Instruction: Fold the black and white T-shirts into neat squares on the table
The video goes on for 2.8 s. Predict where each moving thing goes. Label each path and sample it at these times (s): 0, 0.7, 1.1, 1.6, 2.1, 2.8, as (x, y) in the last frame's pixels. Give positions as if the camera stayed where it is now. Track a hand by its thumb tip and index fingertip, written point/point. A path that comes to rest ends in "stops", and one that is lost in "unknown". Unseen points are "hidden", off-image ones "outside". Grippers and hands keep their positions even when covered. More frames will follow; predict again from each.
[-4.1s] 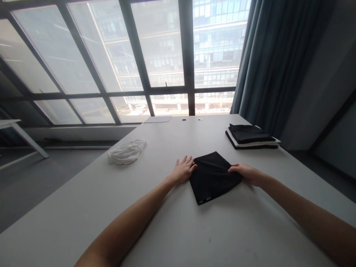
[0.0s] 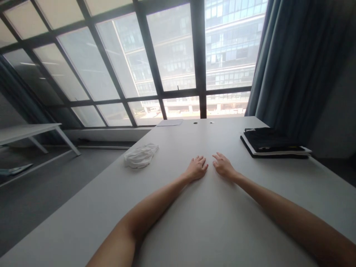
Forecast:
white T-shirt: (141, 156) (141, 156) (141, 156) (157, 153) (198, 164) (200, 166)
left hand: (209, 164)/(208, 158) (208, 168)/(210, 163) (162, 147)/(162, 144) (154, 153)/(154, 152) (188, 157)/(191, 152) (185, 159)/(186, 157)
right hand: (214, 161)/(213, 156) (211, 165)/(211, 160) (211, 166)/(211, 161) (211, 166)/(211, 161) (206, 163)/(205, 159) (215, 155)/(211, 155)

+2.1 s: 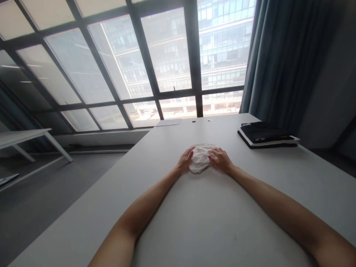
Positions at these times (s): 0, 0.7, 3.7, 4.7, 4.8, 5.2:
white T-shirt: (201, 158) (203, 160) (206, 153) (211, 171) (210, 171) (202, 160)
left hand: (192, 151)/(194, 147) (189, 154)/(190, 152) (174, 145)/(176, 146) (208, 168)/(208, 157) (206, 167)/(206, 157) (186, 156)/(186, 152)
right hand: (209, 156)/(208, 152) (217, 148)/(213, 149) unknown

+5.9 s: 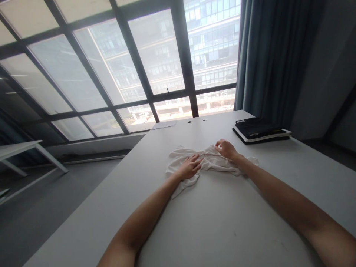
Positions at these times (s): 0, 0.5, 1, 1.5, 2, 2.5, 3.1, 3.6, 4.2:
white T-shirt: (207, 161) (210, 161) (209, 157) (202, 159) (205, 159) (212, 159) (197, 169) (200, 171) (198, 172)
left hand: (200, 166)/(203, 159) (203, 168)/(205, 157) (183, 157)/(182, 148) (194, 158)/(190, 153) (191, 145)/(190, 144) (213, 163)/(209, 153) (172, 176)/(175, 166) (186, 186)/(192, 175) (190, 194)/(198, 185)
right hand: (214, 148)/(214, 149) (226, 138)/(226, 139) (236, 141)/(236, 141) (218, 152)/(214, 149) (226, 171)/(227, 169) (219, 151)/(215, 148) (227, 154)/(224, 150) (232, 163)/(227, 161) (243, 150)/(243, 152)

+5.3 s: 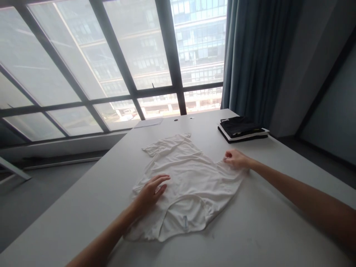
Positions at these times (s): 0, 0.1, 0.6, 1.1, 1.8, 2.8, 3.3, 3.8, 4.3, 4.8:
white T-shirt: (184, 180) (184, 180) (184, 180) (185, 180) (179, 182) stops
left hand: (167, 186)/(172, 181) (166, 186)/(171, 182) (172, 196)/(178, 182) (170, 196)/(176, 182) (160, 203)/(154, 201) (123, 200)/(116, 209) (119, 186)/(120, 184) (137, 207)/(142, 191) (164, 235)/(167, 228) (160, 265)/(156, 262)
right hand: (224, 159)/(227, 159) (223, 156)/(225, 155) (230, 167)/(223, 159) (216, 175)/(211, 163) (191, 174)/(186, 169) (192, 175)/(188, 171) (193, 174)/(188, 170) (194, 179)/(189, 173) (205, 225)/(203, 222) (219, 231)/(223, 238)

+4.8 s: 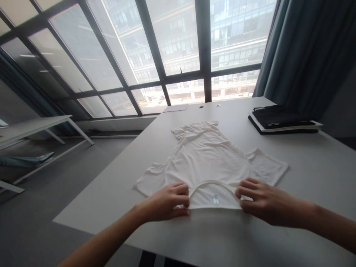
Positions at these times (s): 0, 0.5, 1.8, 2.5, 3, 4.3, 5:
white T-shirt: (206, 162) (207, 168) (210, 170) (209, 167) (207, 167) (205, 164) (205, 161)
left hand: (190, 217)/(186, 214) (187, 171)/(190, 161) (183, 128)/(183, 128) (193, 126)/(191, 124) (201, 124)/(200, 121) (199, 136)/(199, 132) (171, 129)/(175, 125)
right hand: (244, 208)/(247, 215) (232, 156)/(226, 150) (223, 121)/(223, 125) (213, 124)/(213, 123) (207, 124)/(209, 122) (207, 132)/(207, 129) (236, 120)/(227, 118)

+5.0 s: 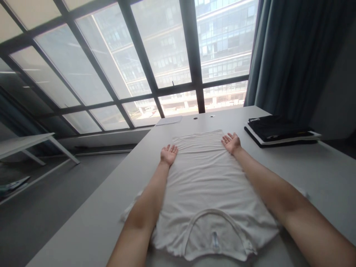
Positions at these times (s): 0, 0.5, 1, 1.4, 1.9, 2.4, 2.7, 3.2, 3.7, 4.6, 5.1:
white T-shirt: (205, 182) (205, 185) (206, 185) (206, 187) (211, 193) (211, 193) (211, 195) (210, 196) (207, 196) (207, 182) (208, 191)
left hand: (165, 147)/(169, 142) (176, 151)/(181, 146) (197, 161)/(196, 154) (199, 177)/(202, 166) (194, 197)/(197, 180) (180, 186)/(178, 174) (181, 191)/(177, 178) (179, 185)/(176, 173) (167, 150)/(166, 153) (169, 142)/(170, 138) (181, 151)/(178, 146)
right hand: (234, 133)/(224, 131) (224, 145)/(217, 144) (209, 158)/(209, 152) (219, 178)/(213, 167) (236, 191)/(227, 177) (243, 188)/(237, 175) (245, 189)/(239, 177) (241, 195)/(233, 180) (230, 178)/(224, 167) (172, 214)/(163, 199) (213, 138)/(214, 134)

